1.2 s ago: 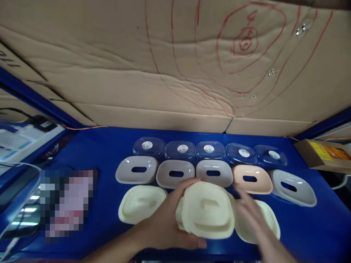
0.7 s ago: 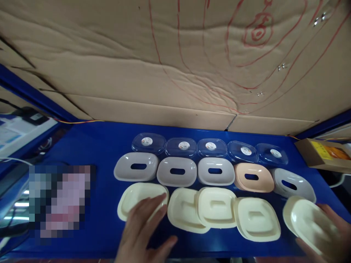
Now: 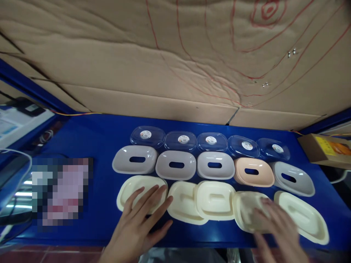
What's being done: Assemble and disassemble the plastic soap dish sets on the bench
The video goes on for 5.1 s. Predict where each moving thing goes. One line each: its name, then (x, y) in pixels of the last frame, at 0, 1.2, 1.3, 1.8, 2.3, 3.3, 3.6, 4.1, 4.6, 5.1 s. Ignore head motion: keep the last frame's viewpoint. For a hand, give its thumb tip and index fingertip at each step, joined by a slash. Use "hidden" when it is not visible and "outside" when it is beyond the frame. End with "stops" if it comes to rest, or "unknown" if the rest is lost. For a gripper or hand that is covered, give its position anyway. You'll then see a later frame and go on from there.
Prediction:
cream soap dish base: (141, 194) (129, 200) (131, 200) (118, 204) (103, 204) (116, 204) (121, 203) (120, 202) (123, 200) (127, 198)
cream soap dish base: (216, 200) (225, 195) stops
cream soap dish base: (254, 211) (265, 204) stops
gray slotted soap tray: (135, 160) (135, 160) (135, 160) (132, 162) (122, 191) (127, 203) (130, 203) (130, 203) (128, 201) (132, 200)
left hand: (163, 212)/(172, 199) (143, 216)/(147, 199) (138, 215)/(142, 196) (131, 215)/(126, 189) (132, 210)/(97, 182) (131, 221)/(118, 187) (130, 220)/(119, 187) (126, 217)/(120, 191) (132, 216)/(119, 184) (130, 216)/(121, 184)
right hand: (259, 232)/(255, 210) (216, 218)/(208, 205) (196, 217)/(186, 205) (142, 175)/(138, 153) (138, 204)/(134, 177) (146, 213)/(136, 193) (151, 212)/(138, 195) (155, 211)/(135, 193) (147, 216)/(128, 188) (144, 144)/(143, 122)

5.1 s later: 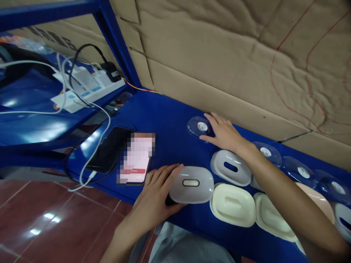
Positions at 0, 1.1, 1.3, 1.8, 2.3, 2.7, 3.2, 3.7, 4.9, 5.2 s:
cream soap dish base: (191, 183) hidden hidden hidden hidden (198, 130) (202, 118) stops
cream soap dish base: (233, 205) (233, 205) (233, 205) (233, 205) (233, 205) (233, 205) (233, 205) (253, 214) (226, 198) (226, 199)
gray slotted soap tray: (191, 185) (189, 187) (189, 188) (189, 187) (189, 183) (195, 130) (201, 117) stops
gray slotted soap tray: (231, 168) (231, 168) (231, 168) (231, 168) (231, 168) (231, 168) (231, 168) (234, 161) (219, 202) (220, 203)
clear lid with sticker: (201, 129) (189, 185) (189, 186) (189, 184) (189, 181) (195, 127) (202, 114) stops
left hand: (179, 197)/(184, 167) (177, 197)/(178, 161) (175, 196)/(180, 163) (177, 196)/(180, 164) (180, 193)/(178, 162) (181, 187)/(182, 164) (181, 190)/(188, 175) (215, 215)/(223, 187) (205, 222)/(212, 181) (202, 215)/(213, 183)
right hand: (201, 136)/(204, 114) (199, 201)/(186, 177) (197, 203)/(185, 179) (195, 202)/(184, 176) (191, 198)/(184, 170) (200, 140)/(196, 121) (212, 131)/(211, 114) (229, 179)/(229, 159) (221, 219)/(213, 202) (229, 187)/(226, 165)

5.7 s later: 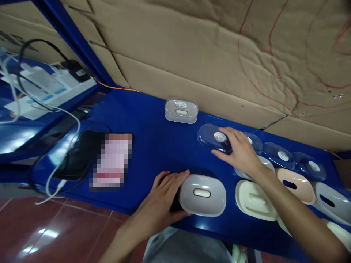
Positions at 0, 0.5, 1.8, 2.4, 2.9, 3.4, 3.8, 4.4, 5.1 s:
cream soap dish base: (202, 193) (199, 192) (214, 122) stops
cream soap dish base: (256, 199) (256, 199) (256, 199) (256, 199) (264, 199) (251, 198) (244, 196) (240, 192) (242, 186)
gray slotted soap tray: (202, 195) (201, 197) (214, 122) stops
gray slotted soap tray: (263, 168) (263, 168) (263, 168) (263, 168) (263, 168) (263, 168) (254, 167) (252, 167) (240, 189)
clear lid with sticker: (214, 138) (203, 195) (214, 119) stops
left hand: (184, 209)/(190, 173) (185, 208)/(187, 170) (184, 198)/(191, 172) (193, 197)/(204, 178) (244, 219)/(254, 197) (234, 204)/(232, 194) (226, 204)/(226, 192) (220, 199)/(230, 184) (219, 198)/(238, 162)
right hand: (214, 152)/(218, 131) (208, 214)/(206, 188) (217, 130)/(217, 114) (268, 191)/(262, 179) (277, 180)/(267, 175) (281, 179)/(273, 173) (269, 183)/(255, 168) (255, 179)/(254, 157) (250, 205)/(240, 179)

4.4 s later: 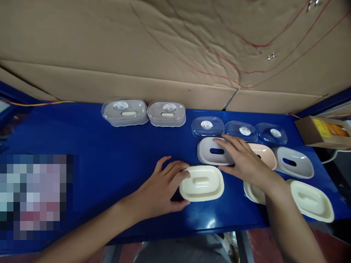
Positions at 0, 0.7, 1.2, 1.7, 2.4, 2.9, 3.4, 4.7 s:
cream soap dish base: (201, 183) (199, 178) (199, 177) (198, 178) (195, 173) hidden hidden hidden
gray slotted soap tray: (216, 152) (201, 180) (199, 181) (199, 181) (197, 176) (199, 178) (197, 175) (195, 173)
clear lid with sticker: (208, 127) (208, 127) (208, 127) (207, 128) (203, 171) (199, 176) (197, 172) (195, 170)
left hand: (185, 196)/(189, 178) (186, 195)/(187, 155) (187, 197)/(193, 161) (183, 194)/(193, 164) (187, 194)/(185, 153) (187, 197)/(186, 156) (186, 197)/(180, 151) (182, 194)/(178, 157)
right hand: (221, 163)/(215, 142) (215, 192)/(198, 170) (210, 199)/(195, 167) (209, 143)/(206, 117) (215, 186)/(209, 156) (209, 195)/(200, 163) (209, 198)/(201, 156) (210, 192)/(196, 146)

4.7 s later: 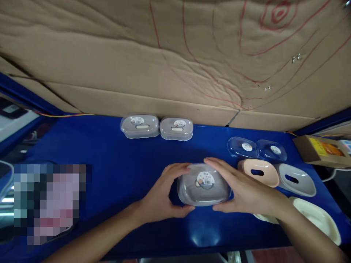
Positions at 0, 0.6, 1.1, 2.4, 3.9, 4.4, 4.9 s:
cream soap dish base: hidden (216, 138) (209, 137) stops
cream soap dish base: (267, 216) (267, 216) (267, 216) (205, 197) (196, 196) (206, 187) (203, 183)
gray slotted soap tray: (203, 186) (214, 137) (209, 136) stops
peach slotted soap tray: (259, 173) (259, 173) (259, 173) (257, 174) (210, 189) (206, 188) (204, 184)
clear lid with sticker: (204, 183) (215, 134) (210, 133) stops
left hand: (191, 207)/(190, 171) (192, 194)/(185, 160) (192, 197)/(196, 171) (191, 212)/(196, 173) (193, 222)/(188, 169) (199, 216)/(192, 168) (193, 183)/(196, 171)
right hand: (217, 206)/(205, 160) (219, 151)/(216, 123) (223, 151)/(223, 123) (260, 188)/(263, 163) (221, 198)/(215, 169) (213, 185)/(209, 168) (212, 186)/(209, 165)

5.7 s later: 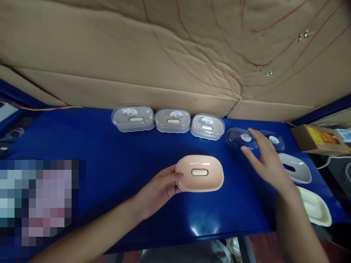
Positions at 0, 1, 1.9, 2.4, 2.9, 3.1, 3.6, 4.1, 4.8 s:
clear lid with sticker: (242, 139) (210, 174) (200, 172) (201, 172) (201, 172) (200, 173) (200, 177) (200, 179) (201, 173)
left hand: (186, 175)/(193, 167) (182, 169)/(191, 163) (187, 174)/(191, 163) (187, 176)/(191, 162) (185, 168)/(194, 162) (186, 170)/(194, 163) (188, 173)/(194, 164) (188, 175)/(193, 165) (185, 178)/(191, 160)
right hand: (241, 152)/(245, 130) (210, 199)/(213, 165) (212, 176)/(213, 150) (213, 167)/(208, 153) (207, 186)/(210, 153) (207, 188)/(209, 154) (206, 203)/(208, 157) (207, 202)/(208, 160) (215, 171)/(209, 159)

